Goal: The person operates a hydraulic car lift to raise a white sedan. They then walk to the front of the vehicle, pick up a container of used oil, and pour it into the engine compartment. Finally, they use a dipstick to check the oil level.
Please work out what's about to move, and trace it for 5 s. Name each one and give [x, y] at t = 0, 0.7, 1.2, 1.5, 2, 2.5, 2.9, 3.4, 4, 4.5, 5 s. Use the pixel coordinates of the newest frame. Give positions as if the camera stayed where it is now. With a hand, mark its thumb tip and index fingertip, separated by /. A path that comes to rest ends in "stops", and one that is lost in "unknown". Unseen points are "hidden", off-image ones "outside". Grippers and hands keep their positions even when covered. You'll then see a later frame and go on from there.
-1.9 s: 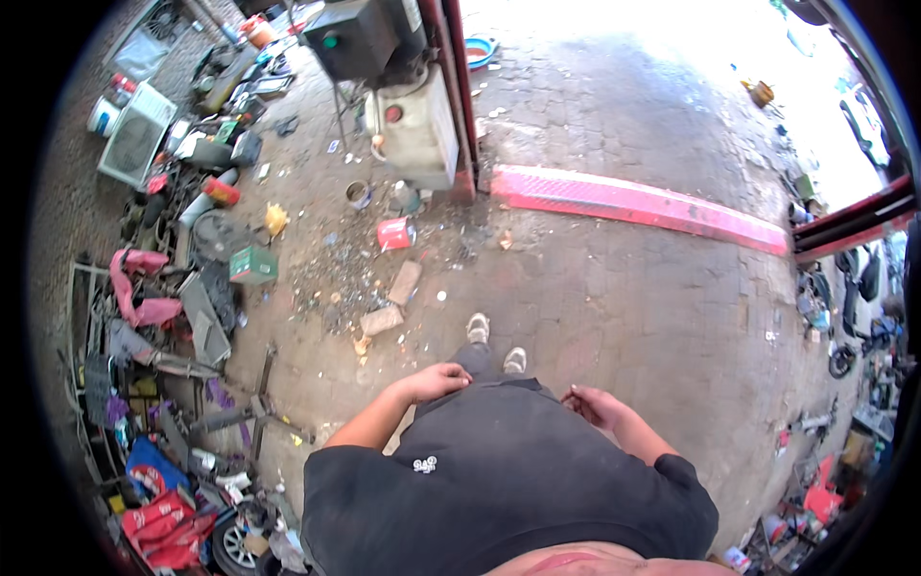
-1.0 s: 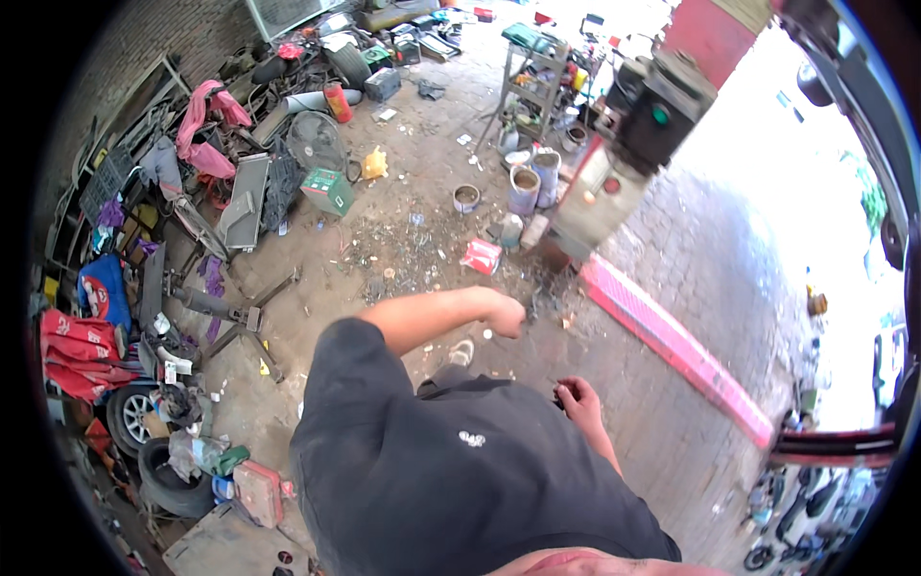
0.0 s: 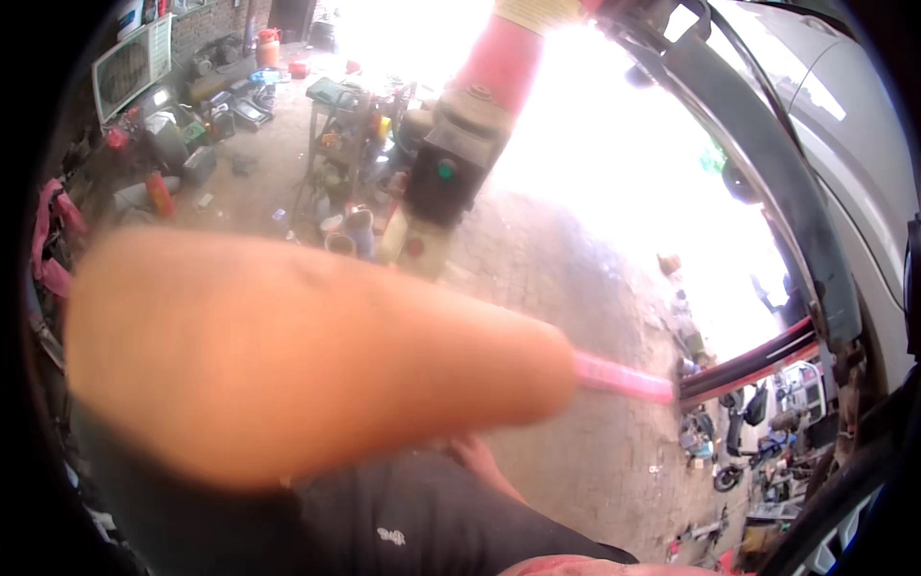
left hand: [496, 395]/[491, 381] [434, 246]/[398, 215] [432, 247]/[402, 218] [429, 254]/[400, 226] [443, 258]/[416, 231] [436, 260]/[410, 232] [437, 262]/[410, 235] [432, 259]/[406, 231] stops
right hand: [453, 440]/[448, 439] [458, 468]/[455, 469] [448, 523]/[450, 527] [468, 481]/[466, 484] [523, 436]/[529, 436] [781, 249]/[799, 239] [780, 226]/[798, 233] [768, 239]/[786, 247] [752, 252]/[774, 253] [736, 256]/[759, 260] [724, 269]/[744, 270]

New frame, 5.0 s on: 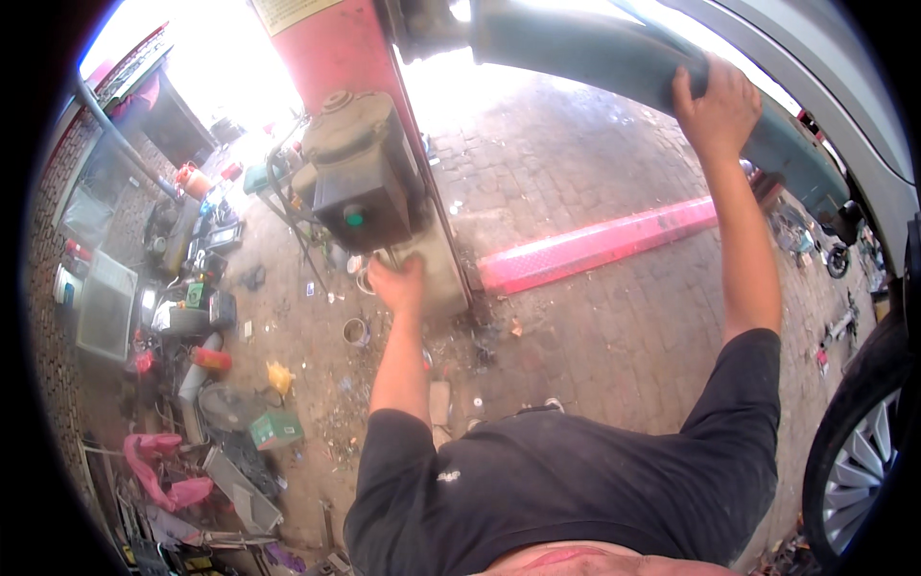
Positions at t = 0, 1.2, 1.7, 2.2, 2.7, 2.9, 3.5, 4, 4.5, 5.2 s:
right hand: [684, 69]/[707, 56] [656, 116]/[680, 97] [648, 133]/[671, 111] [649, 143]/[672, 123] [650, 147]/[671, 123] [649, 148]/[670, 125] [646, 148]/[666, 123] [647, 150]/[667, 124] stops

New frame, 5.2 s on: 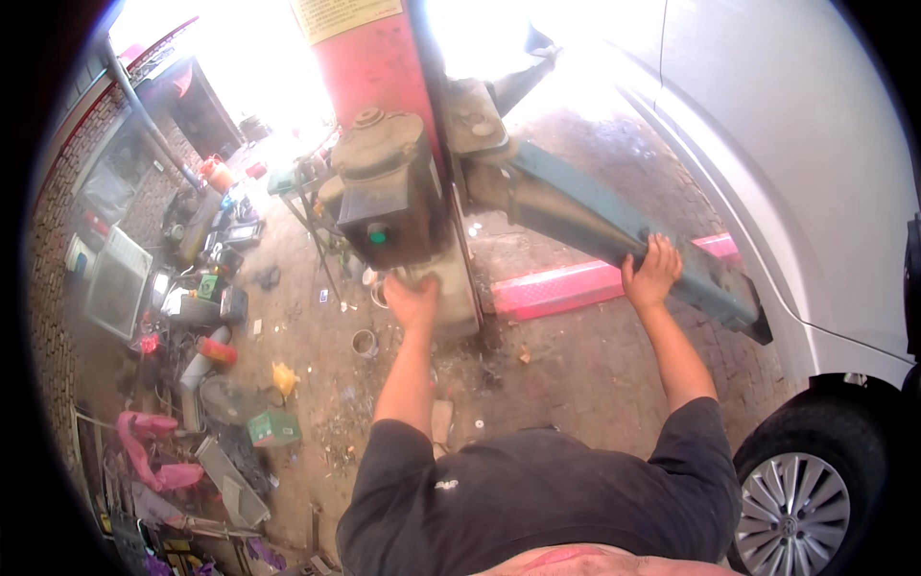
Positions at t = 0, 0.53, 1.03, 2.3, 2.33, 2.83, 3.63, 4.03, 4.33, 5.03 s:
right hand: [633, 257]/[652, 236] [632, 259]/[652, 237] [630, 264]/[653, 239] [632, 272]/[649, 243] [632, 272]/[649, 243] [638, 272]/[654, 245] [651, 275]/[661, 250] [647, 276]/[656, 251] [640, 275]/[650, 253] [637, 281]/[647, 255]

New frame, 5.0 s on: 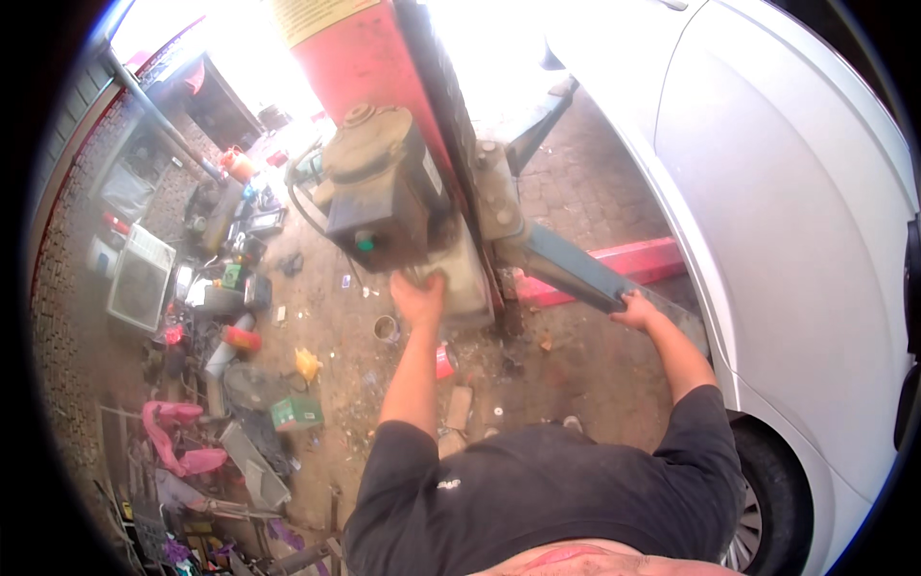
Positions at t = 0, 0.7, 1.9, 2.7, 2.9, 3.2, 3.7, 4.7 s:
left hand: [435, 273]/[399, 269] [429, 265]/[392, 259] [430, 254]/[383, 245] [421, 241]/[373, 233] [419, 235]/[372, 226] [412, 230]/[364, 222] [410, 221]/[358, 212] [399, 195]/[345, 187]
right hand: [611, 319]/[624, 295] [604, 343]/[618, 317] [618, 426]/[620, 429] [614, 431]/[616, 434] [615, 432]/[618, 436] [613, 433]/[615, 438] [620, 434]/[623, 437] [628, 434]/[630, 439]

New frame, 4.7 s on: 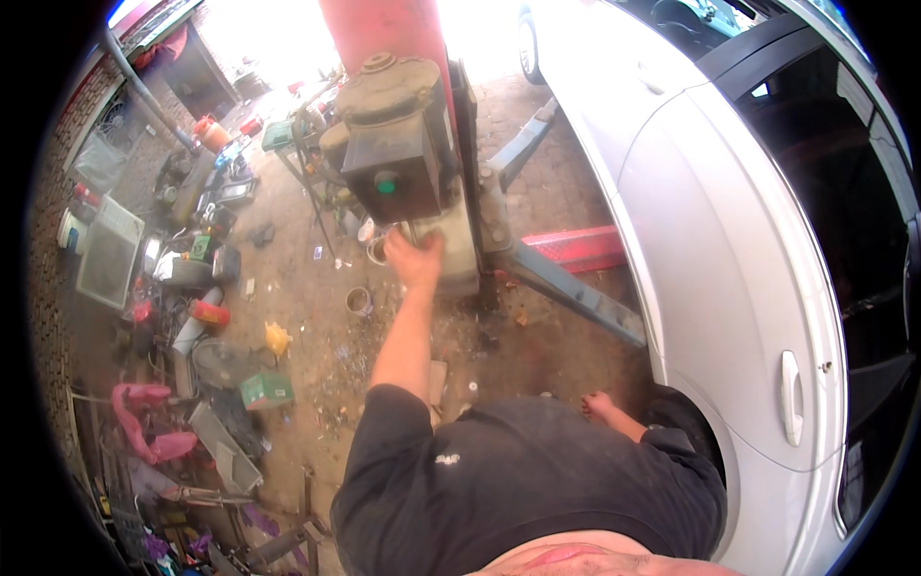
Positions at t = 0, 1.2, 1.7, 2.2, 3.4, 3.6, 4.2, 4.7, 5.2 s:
left hand: [434, 234]/[396, 225] [421, 219]/[378, 212] [416, 210]/[373, 204] [400, 201]/[356, 194] [348, 164]/[322, 171] [343, 172]/[320, 179] [386, 124]/[357, 138] [457, 66]/[464, 84] [448, 68]/[442, 80]
right hand: [580, 396]/[581, 400] [580, 400]/[581, 405] [583, 401]/[585, 406] [603, 393]/[604, 397] [597, 192]/[596, 200] [591, 151]/[590, 158] [539, 66]/[538, 71] [525, 31]/[525, 37] [548, 41]/[549, 44]

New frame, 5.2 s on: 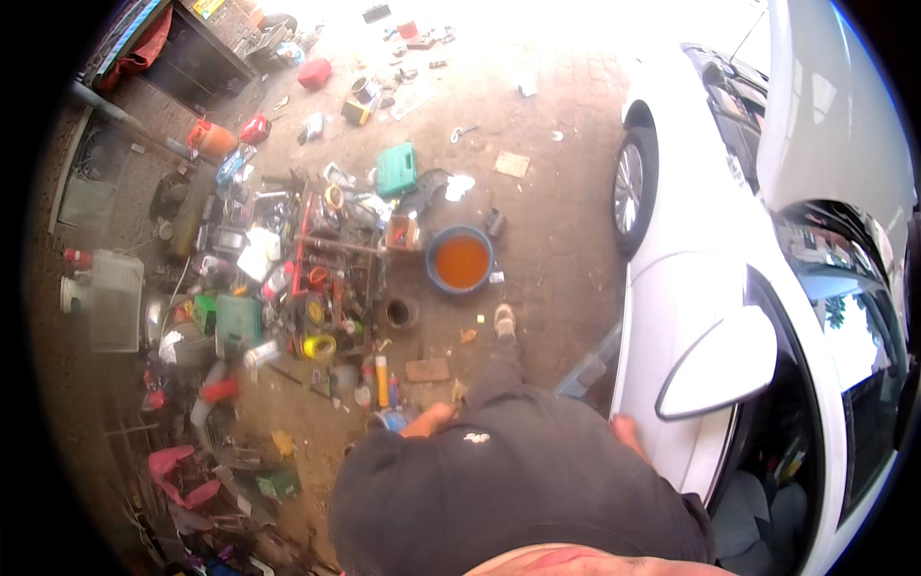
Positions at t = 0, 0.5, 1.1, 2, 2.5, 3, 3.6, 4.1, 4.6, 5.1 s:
translucent plastic measuring jug: [407, 27] [407, 27] [407, 27] [407, 27] [407, 27] [425, 41] [433, 35] [458, 31] [565, 27] [675, 37]
left hand: [467, 403]/[457, 404] [506, 176]/[499, 182] [448, 183]/[447, 192] [454, 53]/[452, 61] [466, 40]/[470, 44] [510, 19]/[514, 20] [501, 8]/[504, 10] [502, 6]/[504, 12] [582, 16]/[584, 22] [683, 41]/[679, 42]
right hand: [618, 409]/[616, 413] [616, 307]/[615, 310] [586, 68]/[587, 73] [529, 10]/[532, 14] [455, 13]/[459, 15] [443, 46]/[449, 48] [447, 35]/[450, 35] [458, 16]/[457, 17] [549, 20]/[546, 21] [662, 33]/[660, 40]

